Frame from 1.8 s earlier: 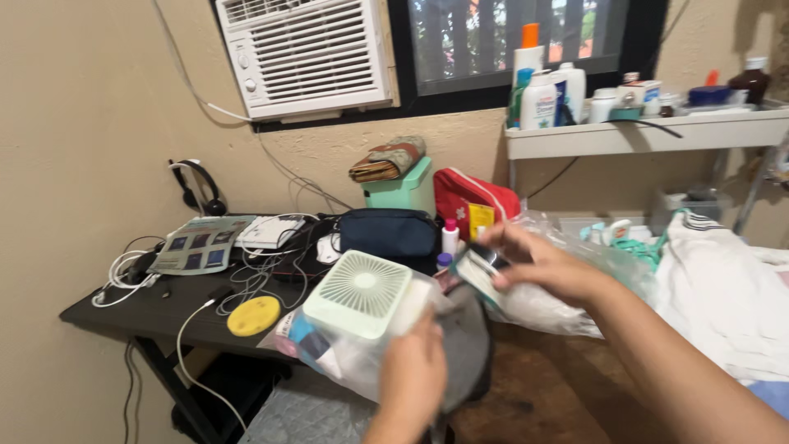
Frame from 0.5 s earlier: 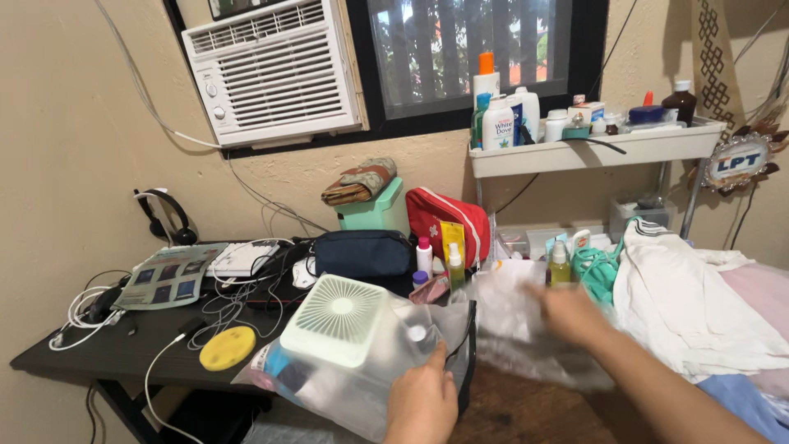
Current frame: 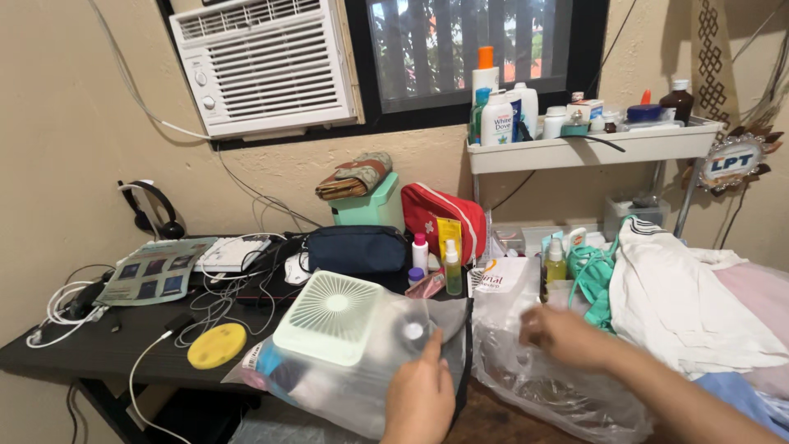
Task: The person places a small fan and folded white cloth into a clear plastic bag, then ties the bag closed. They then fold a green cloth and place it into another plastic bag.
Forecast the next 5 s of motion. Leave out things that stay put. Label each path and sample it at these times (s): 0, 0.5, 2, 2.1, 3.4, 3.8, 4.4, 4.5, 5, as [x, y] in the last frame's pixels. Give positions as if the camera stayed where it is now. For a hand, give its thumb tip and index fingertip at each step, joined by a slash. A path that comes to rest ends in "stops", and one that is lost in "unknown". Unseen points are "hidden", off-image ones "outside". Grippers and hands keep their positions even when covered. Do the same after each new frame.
frosted zip bag with black zipper: [357, 354] [361, 353] [352, 364] [354, 363] [374, 345] [361, 356] [352, 371] [351, 371] [363, 370]
yellow spray bottle: [556, 263] [552, 260] [379, 403] [375, 400] [340, 401] stops
light blue tube: [547, 244] [547, 244] [547, 244] [547, 244] hidden [529, 267] [432, 374] [425, 371] [395, 355]
left hand: [445, 363]/[437, 329] [433, 389]/[441, 379] [456, 401]/[450, 344] [463, 407]/[461, 353] [445, 370]/[452, 343] [429, 378]/[429, 321] [412, 423]/[427, 354] [421, 424]/[437, 354] [450, 423]/[463, 364]
right hand: [534, 340]/[526, 339] [556, 255]/[554, 235] [437, 385]/[438, 365] [447, 376]/[450, 359] [550, 249]/[544, 246] [557, 265]/[540, 248] [434, 370]/[439, 362] [424, 377]/[421, 371] [401, 398]/[382, 361]

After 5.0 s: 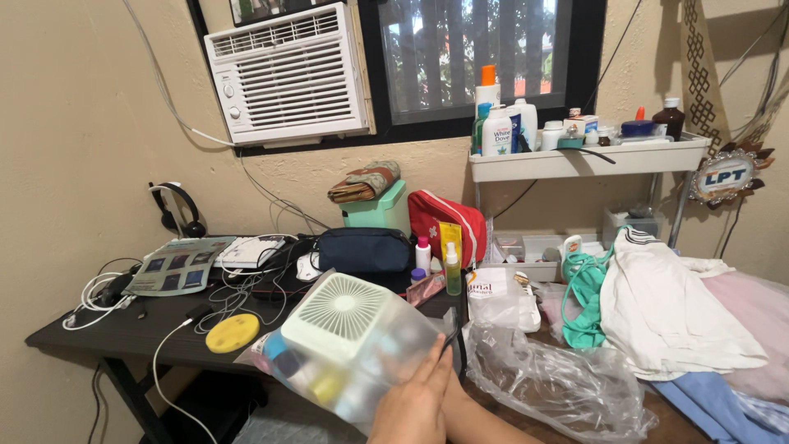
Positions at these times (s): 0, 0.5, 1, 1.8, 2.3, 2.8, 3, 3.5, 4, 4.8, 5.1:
frosted zip bag with black zipper: [355, 352] [354, 344] [364, 336] [352, 345] [352, 351] [352, 348] [355, 353] [367, 351] [367, 349] [347, 348] [341, 346]
white bottle with orange cap: [571, 250] [571, 246] [535, 280] [443, 366] [373, 382] [366, 364] stops
left hand: [432, 403]/[447, 350] [430, 377]/[439, 316] [416, 383]/[427, 324] [419, 406]/[436, 348] [429, 416]/[441, 355] [430, 418]/[438, 355] [434, 415]/[444, 353] [441, 426]/[449, 366] [440, 396]/[446, 373] [434, 392]/[436, 333] [418, 392]/[415, 327]
right hand: [391, 382]/[375, 347] [556, 273]/[546, 256] [575, 250]/[568, 235] [450, 361]/[446, 360] [423, 352]/[421, 353] [432, 359]/[421, 364] [488, 332]/[481, 330] [523, 319]/[517, 303] [521, 280]/[519, 276] [423, 342]/[422, 343] [416, 354]/[418, 330]

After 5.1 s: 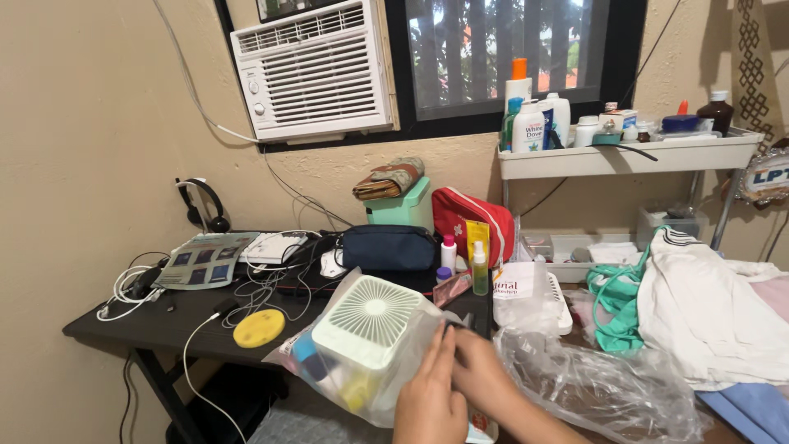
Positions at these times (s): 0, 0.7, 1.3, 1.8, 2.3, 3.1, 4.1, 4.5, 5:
frosted zip bag with black zipper: [370, 345] [372, 351] [368, 356] [351, 362] [385, 356] [403, 336] [390, 348] stops
light blue tube: hidden hidden hidden hidden hidden [513, 350] [436, 357] stops
white bottle with orange cap: [478, 429] [478, 429] [369, 405] [418, 392] stops
left hand: [449, 394]/[446, 328] [442, 406]/[454, 345] [423, 393]/[436, 327] [438, 373]/[442, 316] [491, 348]/[485, 295] [488, 324]/[470, 278] [500, 373]/[481, 311] [496, 373]/[474, 319] [500, 357]/[493, 320]
right hand: [445, 355]/[447, 331] [450, 401]/[443, 380] [436, 386]/[427, 346] [425, 367]/[424, 334] [491, 293]/[485, 311] [543, 373]/[525, 363] [470, 339]/[459, 329] [525, 349]/[512, 340] [682, 320]/[689, 313]

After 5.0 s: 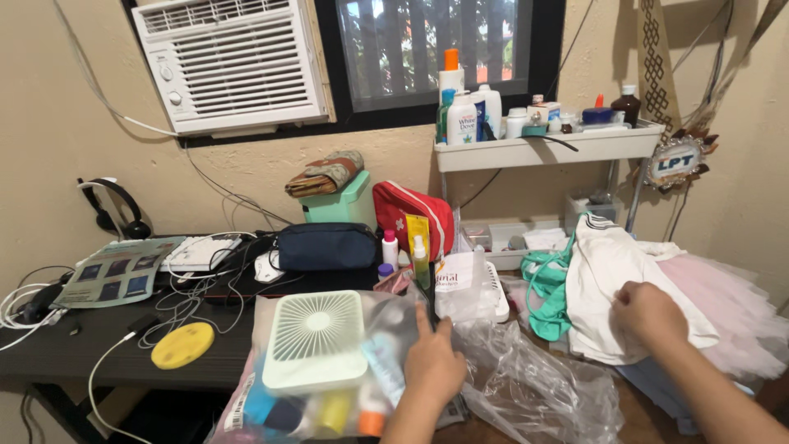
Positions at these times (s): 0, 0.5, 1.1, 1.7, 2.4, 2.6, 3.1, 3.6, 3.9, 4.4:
white cloth with black stripes: [623, 290] [614, 254] [523, 226] [475, 220] [389, 319] [380, 320] [320, 338] [320, 333] [365, 335] [416, 296]
left hand: [454, 357]/[445, 320] [486, 348]/[467, 307] [475, 219]/[471, 210] [290, 271]/[307, 253] [309, 327]/[274, 313] [305, 333]/[286, 323] [228, 327]/[218, 324] [234, 297]/[238, 293] [361, 262]/[355, 261] [390, 306]/[363, 282]
right hand: [616, 303]/[621, 296] [641, 138]/[639, 136] [606, 31]/[609, 32] [666, 129]/[648, 133] [450, 219]/[445, 219] [425, 226]/[423, 225] [408, 293]/[398, 289] [387, 308]/[382, 310] [394, 275]/[379, 292] [427, 285]/[420, 285]

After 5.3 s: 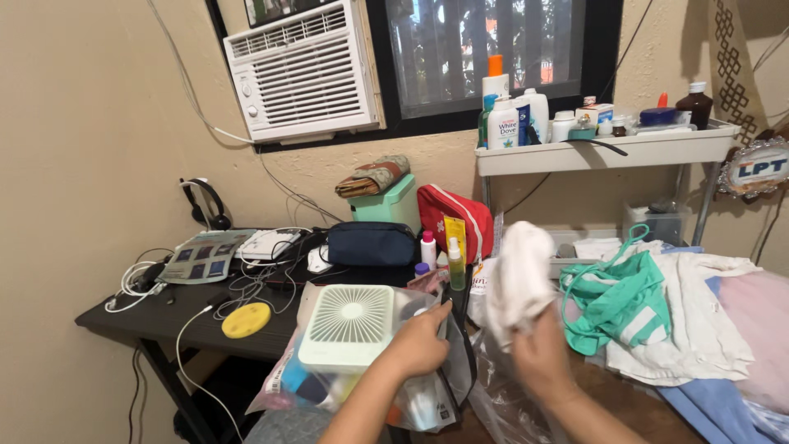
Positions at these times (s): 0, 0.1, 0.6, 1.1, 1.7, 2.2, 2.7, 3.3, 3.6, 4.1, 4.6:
frosted zip bag with black zipper: [364, 358] [357, 359] [366, 332] [362, 322] [362, 323] [351, 324] [353, 322] [353, 317] [352, 320] [368, 338] [350, 330]
small mint green fan: [349, 324] [349, 324] [349, 324] [349, 324] [349, 324] [349, 324] [349, 324] [349, 324] [349, 324] [349, 324] [316, 356]
white cloth with black stripes: [518, 281] [456, 301] [414, 327] [394, 330] [389, 335] [375, 328] [375, 328] [384, 331] [378, 331] [396, 340] [375, 346]
left hand: [441, 341]/[447, 300] [439, 336]/[445, 305] [451, 334]/[466, 304] [446, 315]/[456, 280] [460, 315]/[471, 280] [429, 296]/[434, 258] [437, 301]/[442, 261] [449, 311]/[456, 273] [439, 307]/[445, 269] [469, 346]/[472, 305] [429, 311]/[427, 268]
right hand: [520, 318]/[524, 281] [480, 344]/[480, 299] [449, 398]/[426, 370] [423, 388]/[405, 360] [380, 371]/[353, 339] [439, 332]/[437, 316] [429, 319]/[433, 309] [415, 385]/[402, 363] [428, 376]/[411, 354] [464, 290]/[461, 306] [418, 260]/[416, 265]

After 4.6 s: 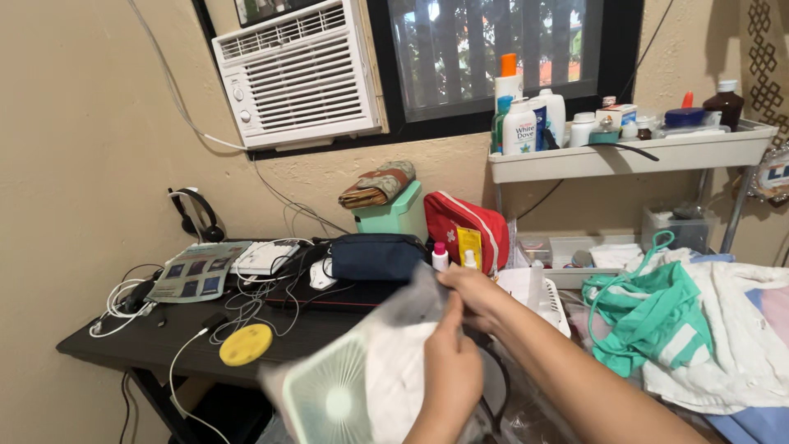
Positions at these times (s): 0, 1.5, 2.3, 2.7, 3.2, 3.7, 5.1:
frosted zip bag with black zipper: [376, 370] [533, 288] [553, 300] [540, 294] [541, 300] [519, 295] [543, 298]
small mint green fan: [335, 397] [491, 357] [513, 368] [501, 372] [492, 368] [489, 357] [571, 337]
white cloth with black stripes: [397, 376] [535, 294] [559, 312] [543, 304] [539, 304] [527, 293] [555, 247]
left hand: [459, 339]/[455, 289] [476, 204]/[477, 196] [524, 169]/[515, 175] [478, 169]/[473, 173] [464, 176]/[460, 185] [431, 180]/[434, 189] [481, 110]/[480, 123]
right hand: [438, 276]/[436, 281] [510, 169]/[513, 174] [537, 170]/[530, 171] [559, 201]/[561, 199] [685, 250]/[687, 251] [562, 332]/[555, 300] [634, 322]/[600, 313]

